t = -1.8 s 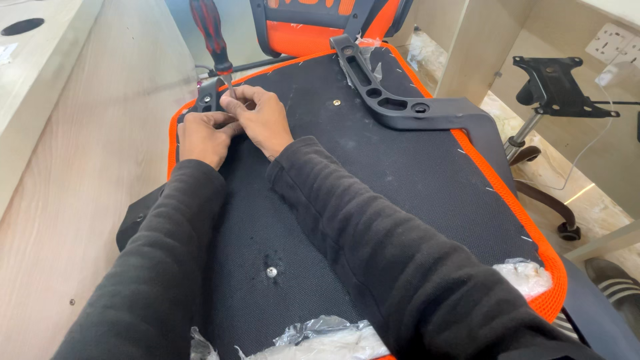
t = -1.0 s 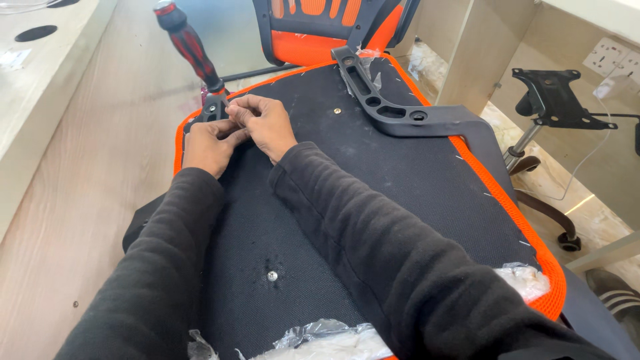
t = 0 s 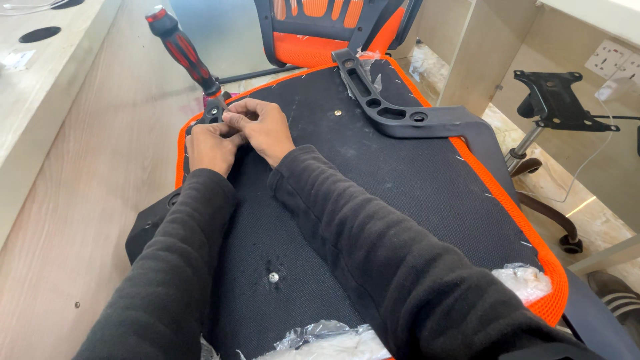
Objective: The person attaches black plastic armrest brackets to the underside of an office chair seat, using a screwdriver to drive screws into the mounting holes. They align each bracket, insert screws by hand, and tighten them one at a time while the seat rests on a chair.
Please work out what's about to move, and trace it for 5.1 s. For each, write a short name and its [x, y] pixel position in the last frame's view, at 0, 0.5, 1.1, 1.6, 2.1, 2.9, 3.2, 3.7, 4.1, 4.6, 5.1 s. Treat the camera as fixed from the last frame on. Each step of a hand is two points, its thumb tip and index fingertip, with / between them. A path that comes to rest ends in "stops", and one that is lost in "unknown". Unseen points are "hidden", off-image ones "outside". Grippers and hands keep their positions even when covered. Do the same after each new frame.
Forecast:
red and black screwdriver: [200, 76] [215, 65] [209, 67] [206, 73] [214, 68] [210, 72] stops

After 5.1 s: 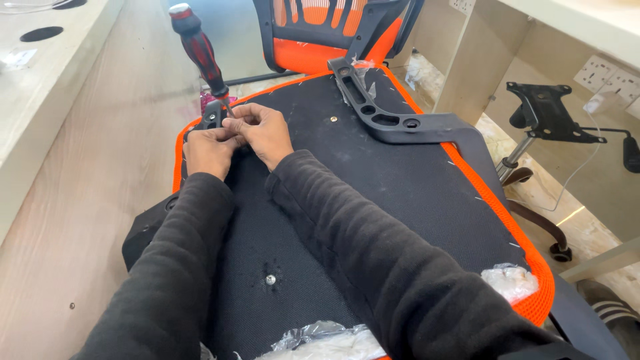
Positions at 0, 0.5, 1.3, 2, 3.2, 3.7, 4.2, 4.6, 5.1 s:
red and black screwdriver: [212, 76] [220, 70] [250, 81] [240, 108] [232, 115] [233, 117] [228, 115] stops
left hand: [243, 136]/[235, 132] [243, 134]/[234, 130] [238, 127]/[236, 125] [219, 134]/[225, 142] [213, 139]/[219, 147] [213, 141]/[219, 150] [210, 140]/[217, 149] stops
right hand: [227, 121]/[230, 116] [228, 114]/[227, 113] [236, 110]/[232, 118] [237, 150]/[240, 144] [240, 150]/[243, 142] [245, 156]/[235, 150] stops

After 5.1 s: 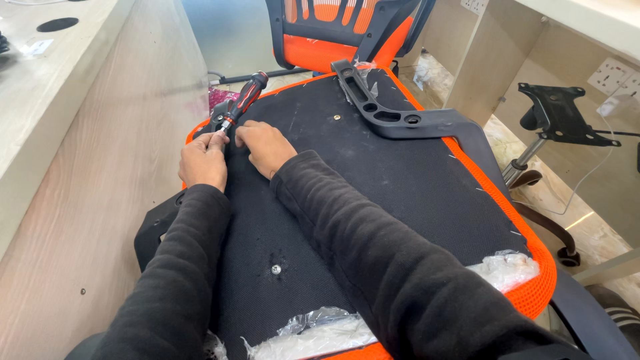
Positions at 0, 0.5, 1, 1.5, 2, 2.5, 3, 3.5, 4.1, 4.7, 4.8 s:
right hand: [255, 150]/[241, 144] [253, 153]/[240, 145] [252, 152]/[239, 146] [247, 151]/[234, 148] [243, 150]/[241, 139] [240, 146]/[245, 132] [239, 150]/[248, 135] [246, 146]/[245, 142] [247, 147]/[251, 137] stops

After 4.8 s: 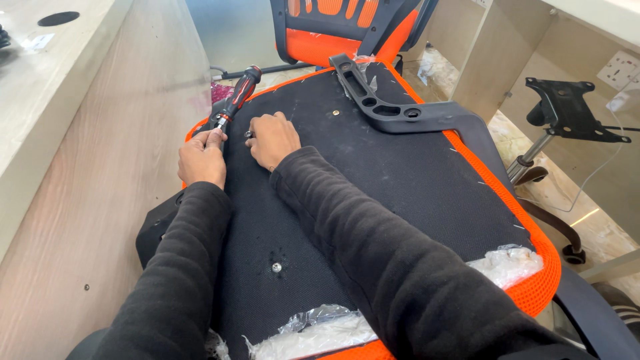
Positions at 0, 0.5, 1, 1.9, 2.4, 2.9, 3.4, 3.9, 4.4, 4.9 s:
red and black screwdriver: [233, 105] [233, 104] [234, 104] [234, 105] [243, 105] [311, 87] [354, 96] [345, 95] [335, 84] [351, 67]
left hand: [217, 131]/[223, 139] [216, 130]/[223, 139] [217, 130]/[223, 139] [217, 131]/[223, 139] [223, 130]/[229, 138] [292, 112]/[297, 124] [329, 126]/[327, 124] [341, 136]/[335, 112] [335, 168]/[334, 126] [289, 182]/[304, 156]
right hand: [249, 142]/[253, 134] [252, 142]/[248, 130] [242, 143]/[248, 123] [245, 140]/[251, 132] [251, 131]/[250, 126] [304, 141]/[304, 136] [336, 111]/[337, 124] [338, 105]/[354, 99] [340, 102]/[338, 89] [356, 93]/[354, 69]

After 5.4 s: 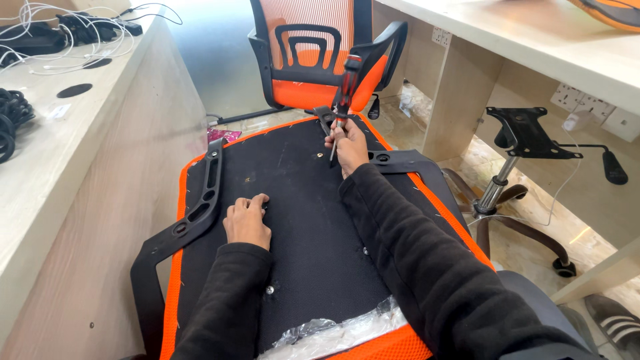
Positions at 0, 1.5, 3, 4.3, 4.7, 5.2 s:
red and black screwdriver: [341, 110] [318, 103] [316, 103] [306, 104] [314, 104] [310, 103]
left hand: [258, 214]/[263, 200] [311, 165]/[308, 159] [321, 148]/[317, 149] stops
right hand: [336, 126]/[330, 127] [316, 135]/[315, 131] [315, 103]/[311, 98] [307, 126]/[308, 124] [317, 125]/[313, 128] [307, 116]/[313, 102]

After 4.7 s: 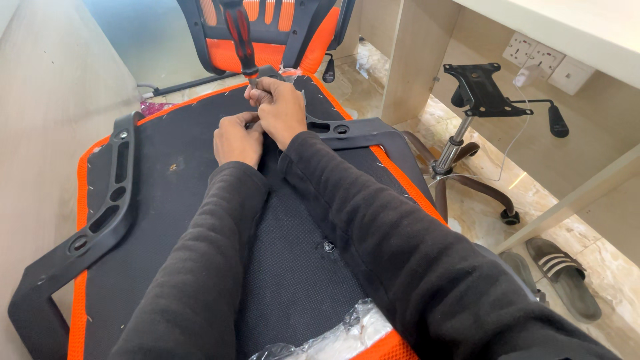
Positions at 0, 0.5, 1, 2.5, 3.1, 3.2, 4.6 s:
red and black screwdriver: [249, 66] [241, 64] [221, 74] [248, 60] stops
right hand: [256, 93]/[252, 97] [239, 82]/[246, 63] [231, 102]/[231, 101] [252, 92]/[247, 95] [250, 91]/[246, 95] [247, 96]/[246, 95] [250, 99]/[251, 92]

